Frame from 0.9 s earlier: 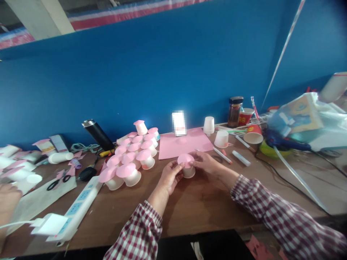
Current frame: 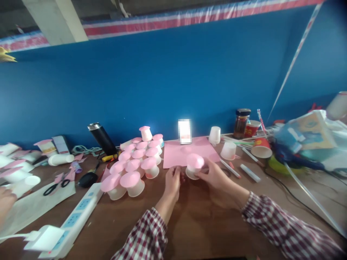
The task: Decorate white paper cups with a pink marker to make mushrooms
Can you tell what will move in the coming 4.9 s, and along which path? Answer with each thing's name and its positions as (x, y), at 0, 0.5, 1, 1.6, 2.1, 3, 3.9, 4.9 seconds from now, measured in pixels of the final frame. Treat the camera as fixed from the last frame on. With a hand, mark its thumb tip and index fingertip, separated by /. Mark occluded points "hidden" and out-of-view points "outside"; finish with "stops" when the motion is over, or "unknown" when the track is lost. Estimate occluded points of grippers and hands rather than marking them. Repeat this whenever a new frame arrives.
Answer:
paper cup mushroom with pink cap: (194, 166) (169, 137) (156, 130) stops
white paper cup: (229, 150) (229, 150) (229, 150) (229, 150) (229, 150) (229, 150) (228, 146) (184, 172)
left hand: (181, 166)/(182, 169) (191, 174)/(194, 177) stops
right hand: (196, 173)/(196, 162) (169, 142)/(172, 136) (155, 133)/(160, 129) (157, 138)/(162, 130) (189, 179)/(184, 171) (232, 182)/(228, 180) (228, 146)/(231, 140) (232, 170)/(231, 167)

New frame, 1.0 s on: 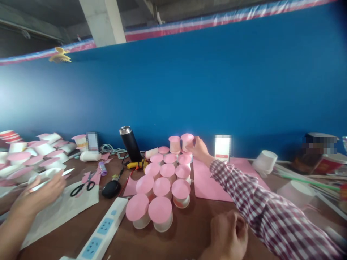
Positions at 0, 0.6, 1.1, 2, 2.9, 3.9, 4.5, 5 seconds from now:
white paper cup: (296, 194) (296, 194) (296, 194) (296, 194) (298, 186) (234, 218) (225, 195) (248, 200)
white marker with pink end: (302, 223) (302, 223) (302, 223) (302, 223) (302, 223) (302, 223) (311, 210) (290, 200)
right hand: (187, 146)/(192, 141) (188, 151)/(193, 142) (250, 239)/(240, 222) outside/(315, 256) (303, 190)/(306, 179) (313, 232)/(305, 223) (311, 218)/(305, 221) (288, 211)/(271, 193)

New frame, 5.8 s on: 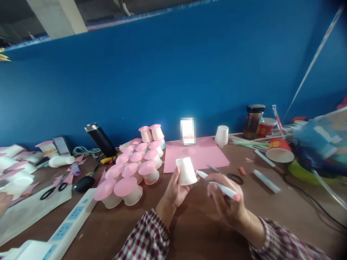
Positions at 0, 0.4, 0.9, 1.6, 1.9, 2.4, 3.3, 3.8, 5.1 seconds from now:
white paper cup: (186, 171) (187, 172) (185, 172) (185, 171) (185, 171) (184, 171) (185, 173) (191, 177) (193, 178)
left hand: (177, 165)/(189, 164) (179, 165)/(190, 165) (177, 163)/(188, 165) (177, 163)/(187, 164) (176, 163)/(188, 163) (175, 163)/(188, 165) (175, 163)/(188, 166) (184, 166)/(195, 169) (185, 167)/(197, 170)
right hand: (210, 185)/(204, 180) (207, 180)/(207, 180) (203, 185)/(202, 185) (204, 182)/(203, 185) (204, 180)/(204, 183) (204, 182)/(204, 184) (205, 181)/(206, 184) stops

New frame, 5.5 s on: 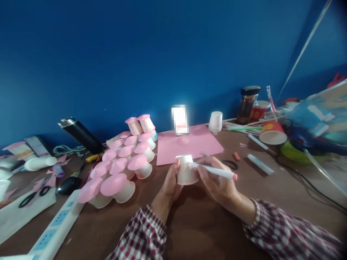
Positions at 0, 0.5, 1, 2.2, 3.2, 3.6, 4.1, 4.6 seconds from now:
left hand: (178, 157)/(191, 161) (177, 157)/(190, 161) (177, 157)/(189, 161) (177, 158)/(191, 160) (178, 157)/(190, 160) (177, 156)/(188, 159) stops

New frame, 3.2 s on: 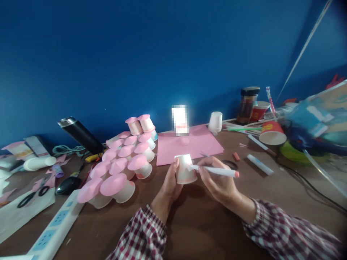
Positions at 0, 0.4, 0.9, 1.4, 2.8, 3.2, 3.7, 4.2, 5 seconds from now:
left hand: (178, 157)/(190, 160) (178, 156)/(188, 159) (177, 156)/(185, 157) (178, 156)/(187, 157) (173, 155)/(185, 157) (171, 155)/(184, 157) stops

